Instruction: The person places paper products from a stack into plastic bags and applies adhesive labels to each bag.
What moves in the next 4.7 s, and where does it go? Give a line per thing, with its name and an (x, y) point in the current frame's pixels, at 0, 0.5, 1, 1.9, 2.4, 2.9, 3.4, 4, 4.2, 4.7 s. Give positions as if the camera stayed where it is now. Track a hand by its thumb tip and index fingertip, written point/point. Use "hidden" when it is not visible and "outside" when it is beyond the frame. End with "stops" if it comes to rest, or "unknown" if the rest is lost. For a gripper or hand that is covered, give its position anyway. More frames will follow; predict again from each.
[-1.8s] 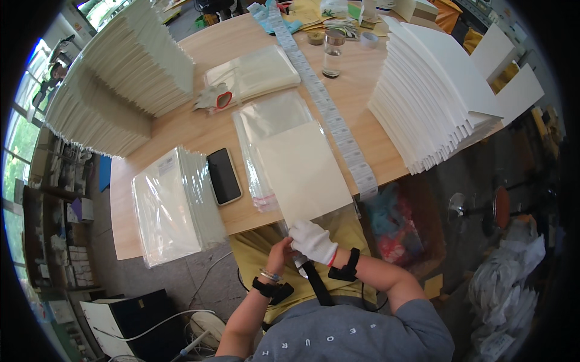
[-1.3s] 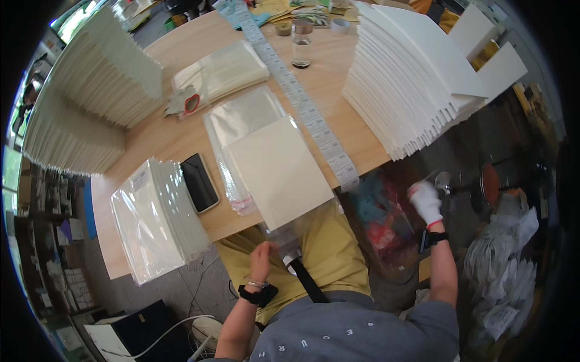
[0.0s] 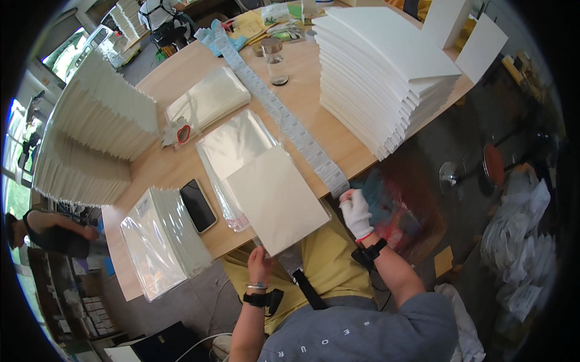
white paper folder in clear bag: (277, 199) (271, 198) (271, 198) (280, 199) (157, 224) (162, 237) (151, 246) stops
white paper folder: (399, 41) (399, 41) (399, 41) (399, 41) (399, 41) (399, 41) (399, 41) (399, 29) (410, 35) (309, 215)
long strip of adhesive labels: (283, 118) (277, 119) (268, 115) (255, 107) stops
small printed white label: (337, 186) (341, 208) (346, 192) (276, 161) (149, 175) (153, 200) (142, 208) stops
left hand: (257, 248)/(262, 246) (322, 201)/(322, 208) (337, 191)/(338, 198) (273, 241)/(265, 229) (150, 282)/(138, 266) (137, 286)/(130, 281) (236, 265)/(231, 256) (265, 210)/(260, 209) (260, 206)/(256, 204) (246, 198)/(243, 192)
right hand: (344, 200)/(347, 195) (356, 203)/(348, 194) (359, 192)/(357, 184) (305, 167)/(310, 157) (197, 237)/(186, 226) (206, 232)/(200, 229) (461, 91)/(455, 86) (457, 52)/(452, 53) (474, 81)/(469, 72) (365, 213)/(358, 205)

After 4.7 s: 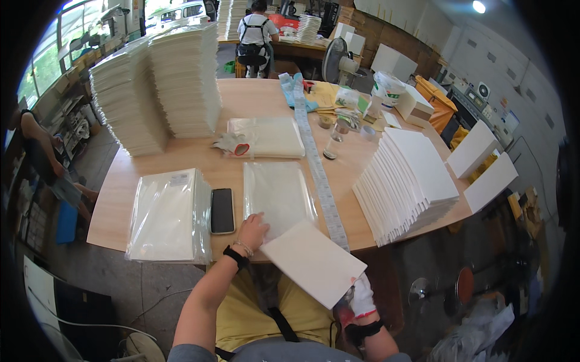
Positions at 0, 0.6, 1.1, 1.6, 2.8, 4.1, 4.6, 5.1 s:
white paper folder: (314, 262) (313, 255) (294, 231) (291, 228) (294, 232) (292, 239) (293, 240) (287, 247)
clear plastic bag: (277, 201) (281, 206) (293, 230) (293, 227) (299, 230) (292, 239) (293, 240) (287, 247)
long strip of adhesive labels: (314, 158) (314, 158) (314, 158) (314, 158) (314, 158) (329, 181) (318, 165) (318, 165)
small printed white label: hidden hidden hidden hidden (342, 252) (347, 263) (308, 213) (298, 213)
left hand: (264, 228)/(264, 222) (291, 243)/(294, 241) (290, 281)/(292, 279) (265, 276)/(272, 277) (260, 278)/(261, 274) (334, 259)/(325, 264) (281, 273)/(280, 265) (267, 279)/(264, 273)
right hand: (355, 278)/(352, 270) (344, 284)/(343, 277) (314, 269)/(313, 264) (287, 279)/(287, 278) (328, 269)/(327, 267) (357, 269)/(356, 263) (321, 211)/(318, 209) (309, 206)/(312, 203)

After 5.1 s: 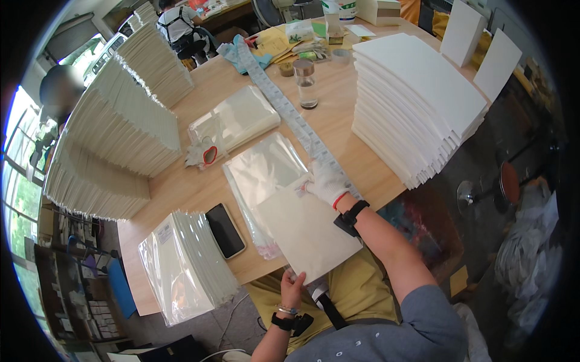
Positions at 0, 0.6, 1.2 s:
white paper folder: (309, 230) (230, 242) (176, 266)
clear plastic bag: (309, 230) (230, 242) (176, 266)
small printed white label: (303, 189) (223, 188) (170, 227)
left hand: (303, 274)/(298, 267) (220, 309)/(201, 290) (168, 308)/(159, 294)
right hand: (311, 177)/(313, 171) (289, 258)/(278, 243) (219, 263)/(218, 266)

